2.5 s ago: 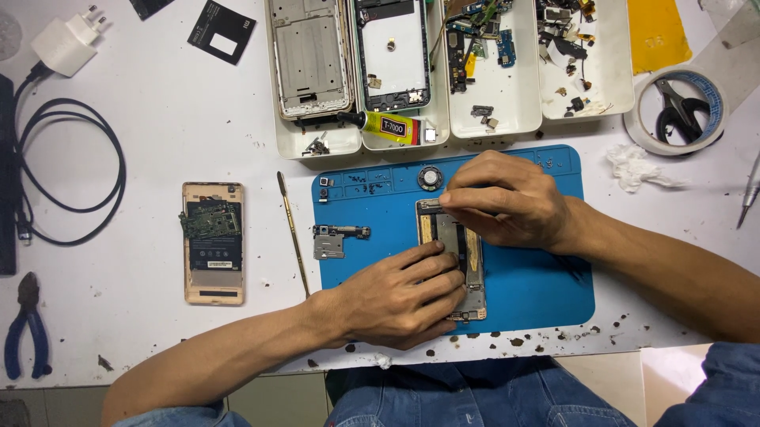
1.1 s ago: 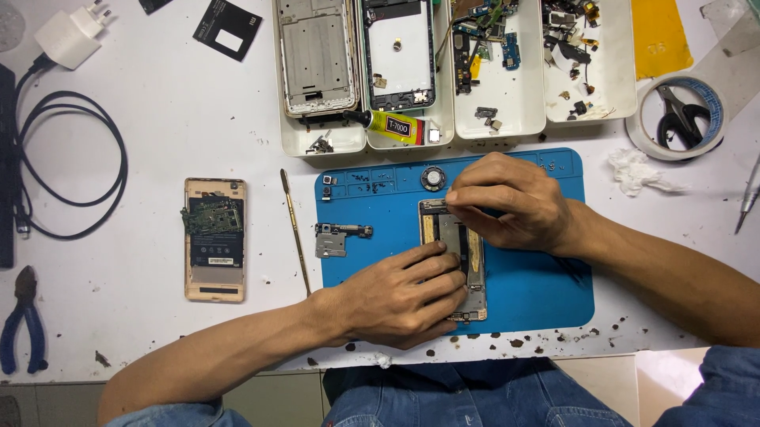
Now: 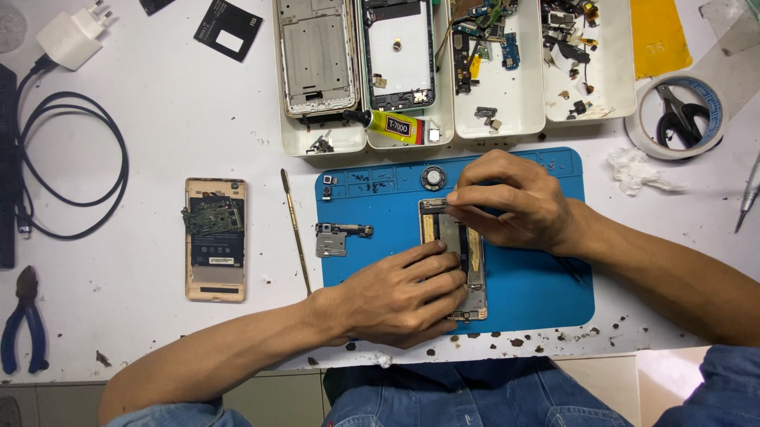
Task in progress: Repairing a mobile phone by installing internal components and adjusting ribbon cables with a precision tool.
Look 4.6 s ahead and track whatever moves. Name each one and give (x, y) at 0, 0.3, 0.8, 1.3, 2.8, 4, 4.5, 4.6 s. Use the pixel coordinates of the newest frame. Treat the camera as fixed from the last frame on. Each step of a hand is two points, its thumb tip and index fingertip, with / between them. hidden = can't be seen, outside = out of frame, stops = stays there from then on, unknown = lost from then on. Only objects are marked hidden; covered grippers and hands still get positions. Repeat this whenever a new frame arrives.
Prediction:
left hand: (460, 320)/(462, 294) (460, 320)/(462, 294) (460, 319)/(462, 293) (460, 321)/(464, 294) (460, 320)/(461, 293) (460, 336)/(465, 299) (467, 333)/(471, 306) (467, 331)/(468, 304)

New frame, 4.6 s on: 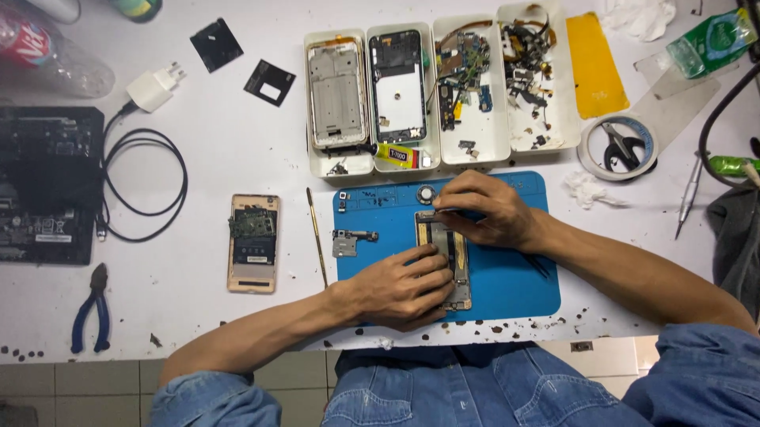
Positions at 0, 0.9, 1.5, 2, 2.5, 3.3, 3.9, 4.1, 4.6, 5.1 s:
left hand: (450, 311)/(450, 289) (451, 331)/(453, 299) outside/(445, 406) (355, 164)/(351, 166) (347, 239)/(344, 253) (266, 300)/(278, 317) (428, 201)/(443, 188) (416, 219)/(415, 214) (415, 229)/(413, 221) (415, 228)/(414, 222)
right hand: (438, 213)/(435, 207) (438, 210)/(434, 203) (440, 208)/(432, 204) (440, 210)/(435, 207) (440, 211)/(436, 203) (440, 211)/(440, 197) (442, 209)/(446, 184) (437, 209)/(438, 197) stops

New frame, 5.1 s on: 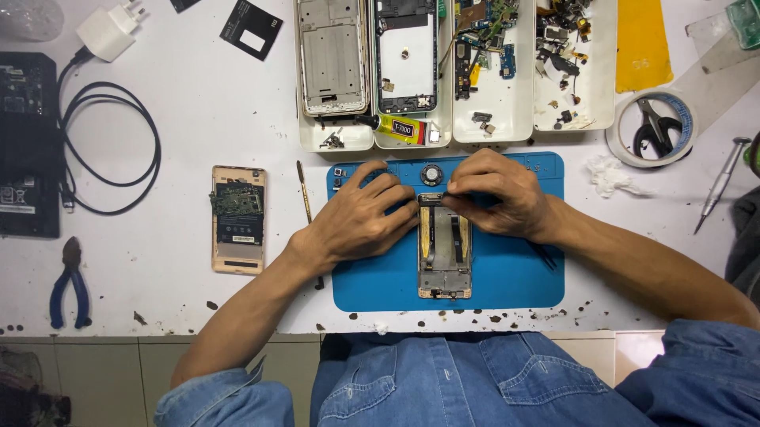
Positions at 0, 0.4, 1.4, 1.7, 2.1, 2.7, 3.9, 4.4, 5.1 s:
black precision screwdriver: (474, 197) (475, 196) (471, 195) (469, 193) (471, 202) (473, 201) (473, 202) (475, 200) (490, 156)
black tweezers: (541, 254) (541, 254) (541, 254) (541, 254) (541, 254) (541, 254) (541, 254) (541, 254) (522, 234)
left hand: (418, 214)/(417, 208) (418, 213)/(414, 208) (418, 214)/(414, 208) (418, 214)/(414, 208) (418, 214)/(413, 208) (420, 215)/(414, 210) (420, 214)/(414, 209) (420, 212)/(414, 208) (528, 266)/(529, 259)
right hand: (443, 196)/(446, 188) (445, 195)/(444, 189) (445, 197)/(444, 188) (443, 196)/(444, 186) (445, 197)/(442, 193) (446, 196)/(442, 193) (447, 196)/(443, 194) (449, 192)/(447, 189) (497, 145)/(504, 121)

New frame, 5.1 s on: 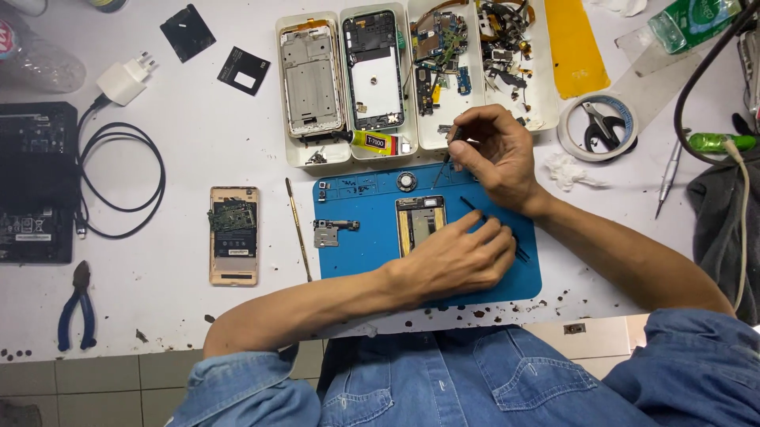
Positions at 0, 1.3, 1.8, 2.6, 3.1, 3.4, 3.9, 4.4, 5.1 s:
black precision screwdriver: (449, 154) (434, 156) (430, 160) (429, 162) (432, 158) (434, 159) (428, 167) stops
black tweezers: (495, 229) (361, 185) (364, 186) (363, 189) (363, 188) (368, 192) stops
left hand: (499, 254)/(500, 248) (359, 194)/(363, 186) (359, 196)/(364, 189) (359, 196)/(365, 191) (358, 196)/(363, 190) (365, 200)/(368, 196) (367, 201)/(368, 198) (373, 205)/(370, 201) (373, 203)/(370, 202)
right hand: (453, 143)/(457, 123) (436, 154)/(442, 140) (432, 160)/(440, 147) (429, 163)/(437, 150) (436, 155)/(444, 143) (436, 155)/(443, 144) (420, 169)/(420, 164) stops

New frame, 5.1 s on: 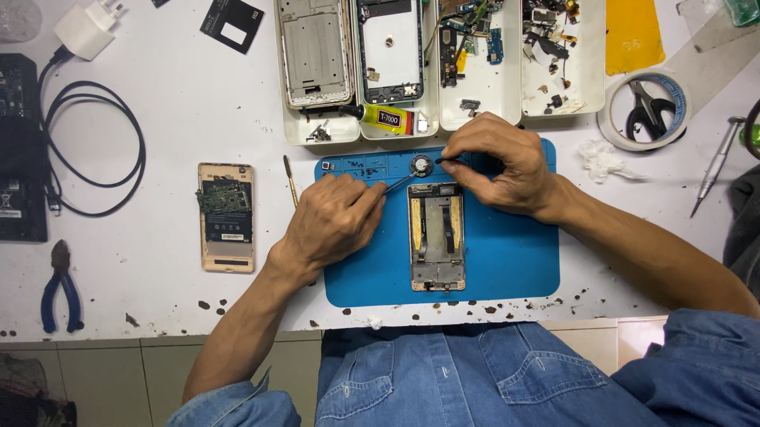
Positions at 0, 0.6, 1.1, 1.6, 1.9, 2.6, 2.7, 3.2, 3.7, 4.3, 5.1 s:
black tweezers: (385, 187) (385, 187) (383, 186) (382, 186) (383, 186) (345, 176) (343, 177) (345, 176) (355, 179) (364, 180) (344, 174)
left hand: (385, 193)/(381, 190) (384, 193)/(381, 190) (381, 193)/(380, 189) (382, 191)/(379, 188) (380, 190)/(378, 188) (342, 180)/(340, 181) (340, 182)/(337, 183) (342, 185)/(338, 185) (352, 187)/(350, 184) (364, 187)/(361, 183) (340, 179)/(338, 177)

